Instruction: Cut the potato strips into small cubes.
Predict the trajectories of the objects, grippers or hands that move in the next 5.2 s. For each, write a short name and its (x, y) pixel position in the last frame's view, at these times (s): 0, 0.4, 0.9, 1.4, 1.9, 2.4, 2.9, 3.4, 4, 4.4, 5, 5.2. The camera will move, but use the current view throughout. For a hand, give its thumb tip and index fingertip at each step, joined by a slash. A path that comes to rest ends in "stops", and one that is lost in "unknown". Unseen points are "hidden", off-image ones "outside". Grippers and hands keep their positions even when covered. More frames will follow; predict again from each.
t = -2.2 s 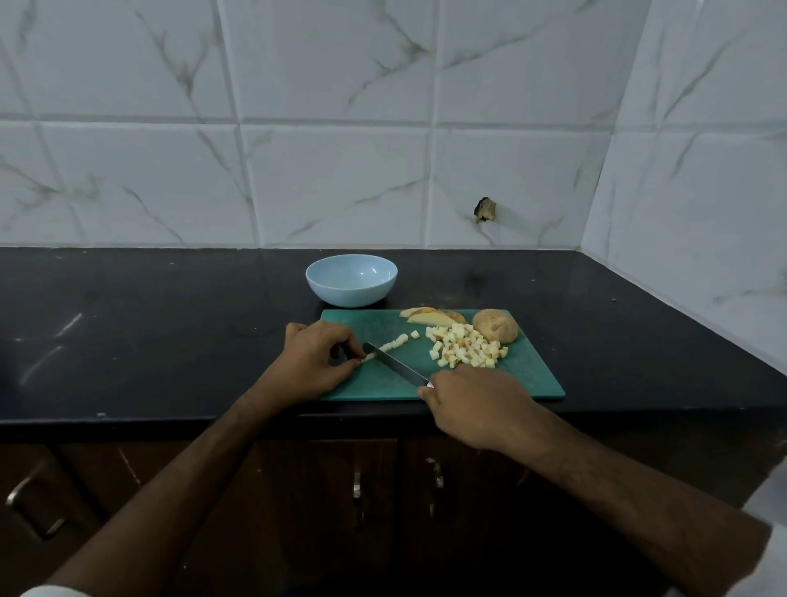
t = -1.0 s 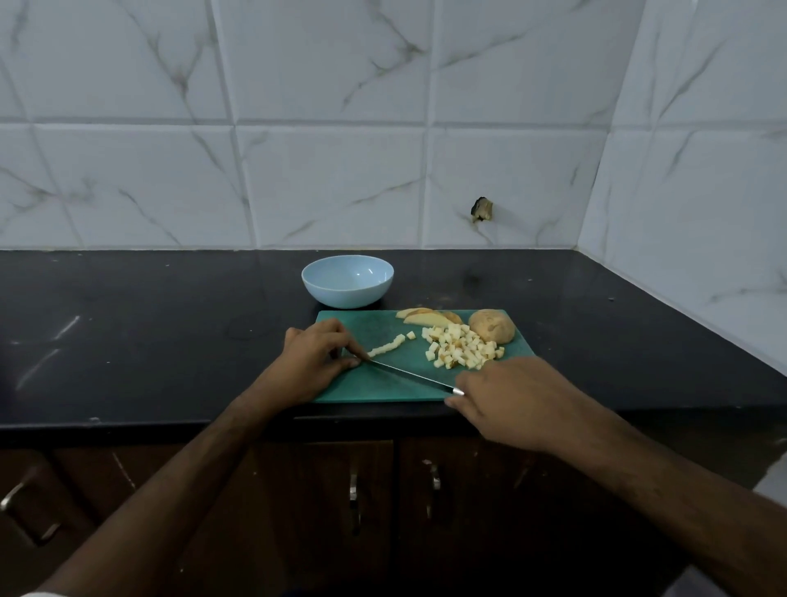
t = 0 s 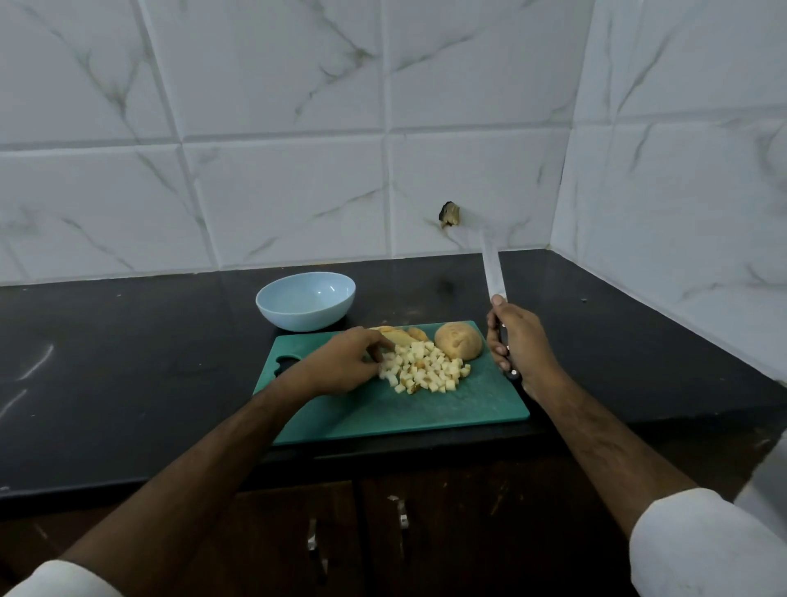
kitchen knife with black handle: (496, 283) (495, 281) (496, 282) (455, 284) (389, 376) (378, 359) (360, 360) (373, 390) (378, 372) (359, 372) (378, 412) (389, 415)
potato slice: (396, 336) (397, 336) (388, 316) (355, 379) (357, 373) (356, 371) (358, 372) (354, 371) (352, 372) stops
left hand: (375, 365)/(393, 347) (395, 339)/(404, 327) (373, 318)/(370, 313) (341, 387)/(340, 367) (348, 378)/(339, 361) (344, 376)/(339, 361) (343, 376)/(337, 363) (343, 376)/(337, 364) (343, 377)/(338, 364) (341, 376)/(335, 369) (342, 379)/(330, 371) (340, 381)/(334, 366)
right hand: (495, 297)/(491, 327) (494, 297)/(490, 327) (495, 296)/(490, 327) (461, 297)/(468, 331) (393, 383)/(427, 399) (385, 359)/(420, 391) (373, 361)/(405, 389) (384, 403)/(418, 427) (388, 380)/(416, 405) (368, 374)/(398, 396) (383, 436)/(407, 456) (394, 435)/(425, 456)

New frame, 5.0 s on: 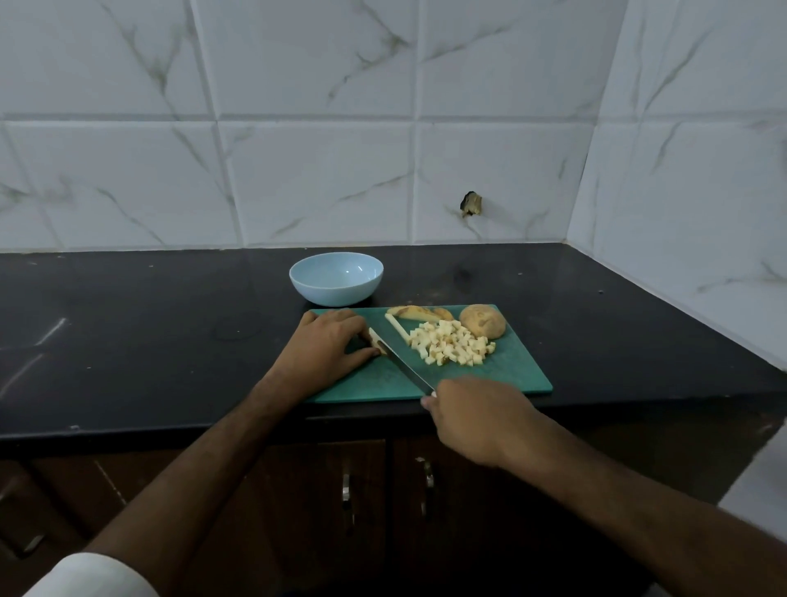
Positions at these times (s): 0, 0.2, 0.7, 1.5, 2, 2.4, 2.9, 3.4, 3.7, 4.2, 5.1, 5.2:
kitchen knife with black handle: (416, 377) (427, 379) (425, 344) (414, 364) (415, 353) (414, 365) (408, 373) (406, 376) (406, 381) (487, 283) (470, 285) (466, 285)
left hand: (377, 349)/(365, 342) (375, 351)/(370, 337) (369, 350)/(370, 347) (366, 356)/(373, 350) (366, 356)/(366, 357) (366, 357)/(366, 356) (367, 355)/(364, 356) (366, 356)/(357, 356) (366, 356)/(359, 353) (380, 342)/(399, 329) (378, 334)/(391, 324) (381, 334)/(391, 322)
right hand: (420, 398)/(441, 418) (432, 397)/(460, 417) (431, 348)/(457, 370) (420, 376)/(444, 395) (422, 365)/(449, 385) (422, 378)/(440, 387) (416, 389)/(429, 394) (410, 391)/(428, 402) (415, 394)/(441, 410) (495, 301)/(493, 335) (477, 303)/(478, 335) (475, 305)/(478, 336)

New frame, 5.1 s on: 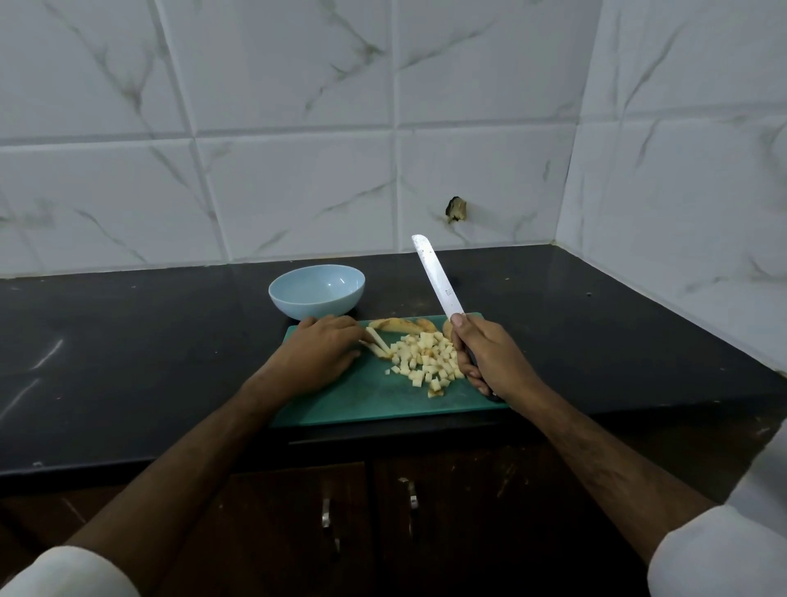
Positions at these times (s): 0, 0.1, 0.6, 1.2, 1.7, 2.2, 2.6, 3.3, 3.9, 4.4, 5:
kitchen knife with black handle: (446, 297) (443, 296) (442, 391) (417, 352) (401, 377) (390, 379) (386, 376) (388, 366) (380, 380) (376, 384) (369, 387)
potato strip: (371, 347) (371, 347) (364, 353) (357, 359) (349, 362) (344, 366) (337, 368) stops
left hand: (357, 350)/(371, 338) (360, 349)/(371, 336) (352, 352)/(342, 351) (336, 370)/(349, 359) (332, 375)/(345, 364) (332, 377)/(339, 368) (317, 383)/(335, 373) (318, 380)/(337, 370) (322, 379)/(334, 372) stops
right hand: (454, 314)/(457, 348) (452, 316)/(457, 349) (463, 394)/(497, 411) (427, 361)/(455, 387) (409, 385)/(438, 409) (396, 390)/(422, 408) (392, 389)/(419, 412) (394, 376)/(421, 398) (386, 393)/(415, 414) (382, 394)/(412, 414) (371, 400)/(400, 418)

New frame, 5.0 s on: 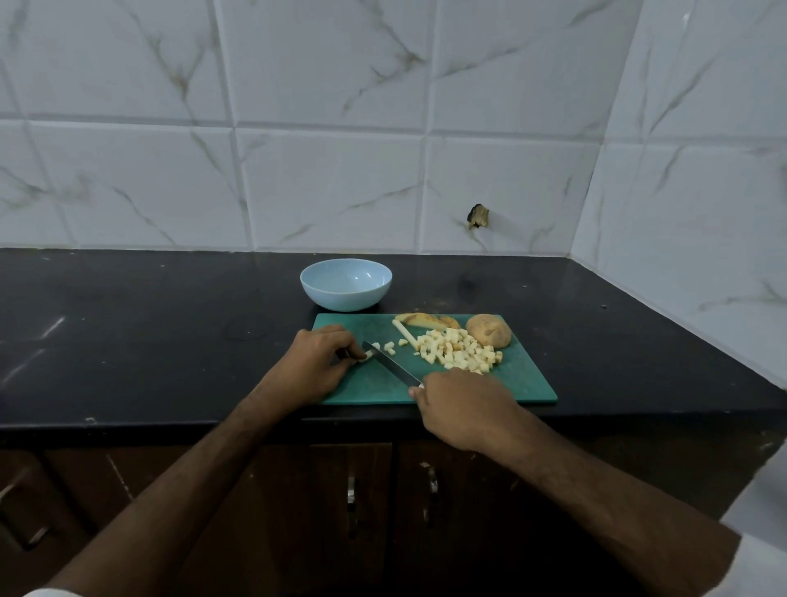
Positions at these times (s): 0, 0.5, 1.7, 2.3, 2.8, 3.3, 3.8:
kitchen knife with black handle: (403, 373) (406, 373) (393, 379) (417, 389) (430, 383) (489, 297) (503, 268)
left hand: (358, 363)/(363, 361) (359, 361)/(363, 361) (360, 363)/(356, 343) (362, 365)/(365, 345) (384, 371)/(403, 364) (379, 355)/(383, 335) (410, 351)/(419, 343)
right hand: (405, 384)/(430, 404) (412, 388)/(437, 412) (397, 396)/(420, 416) (423, 405)/(449, 413) (435, 391)/(457, 386) (503, 307)/(512, 345) (502, 287)/(485, 313)

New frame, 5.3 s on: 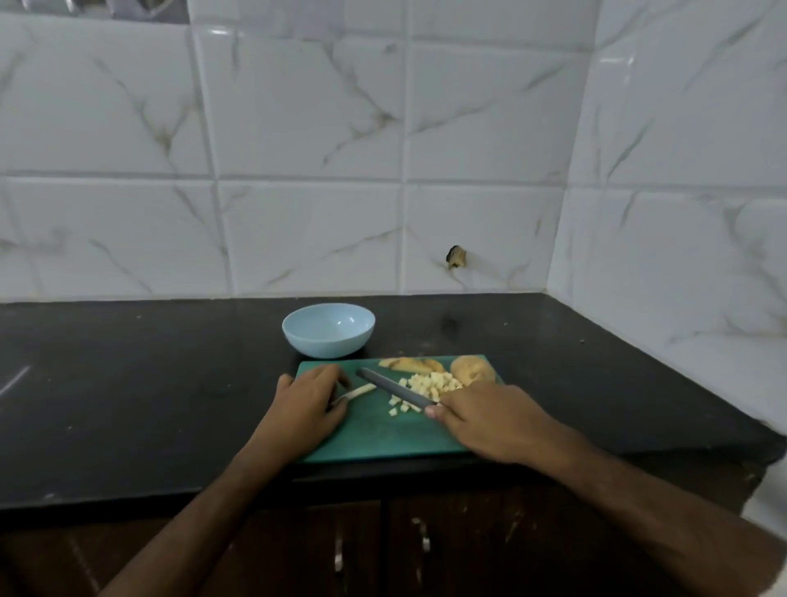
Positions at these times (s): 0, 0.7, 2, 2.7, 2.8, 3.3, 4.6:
kitchen knife with black handle: (411, 396) (409, 404) (403, 413) (398, 415) (396, 416) (393, 420) (388, 419)
potato strip: (358, 393) (356, 402) (351, 409) (350, 410) (348, 411) stops
left hand: (345, 398)/(347, 389) (344, 415)/(353, 399) (335, 419)/(351, 404) (337, 417)/(353, 404) (337, 417)/(353, 404) (336, 418)/(350, 404) (335, 422)/(334, 422)
right hand: (424, 402)/(445, 418) (418, 409)/(444, 430) (411, 422)/(439, 440) (405, 424)/(432, 442) stops

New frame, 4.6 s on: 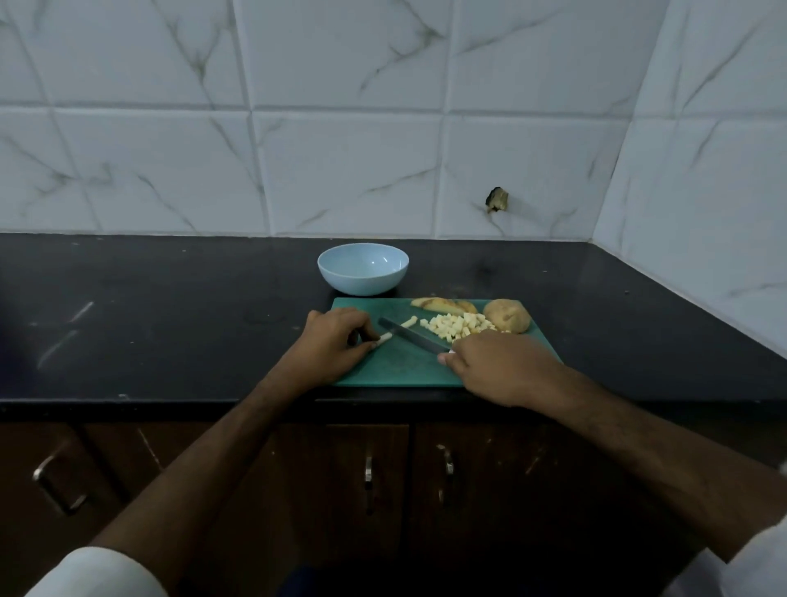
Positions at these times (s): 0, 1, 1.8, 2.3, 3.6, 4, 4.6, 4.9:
kitchen knife with black handle: (425, 343) (423, 356) (427, 357) (425, 359) (512, 254) (512, 255) (513, 254) (493, 262)
potato slice: (440, 305) (440, 305) (440, 305) (440, 305) (440, 305) (452, 308) (422, 287) (383, 338)
left hand: (373, 345)/(372, 344) (373, 343)/(372, 343) (374, 344)/(375, 343) (376, 343)/(374, 344) (410, 303)/(434, 296) (452, 303)/(452, 298) (417, 282)/(421, 269) (378, 324)/(393, 323)
right hand: (437, 350)/(466, 371) (432, 366)/(457, 384) (436, 367)/(460, 386) (434, 367)/(461, 390) (512, 274)/(510, 303) (512, 275)/(509, 304) (512, 274)/(511, 303) (492, 282)/(496, 310)

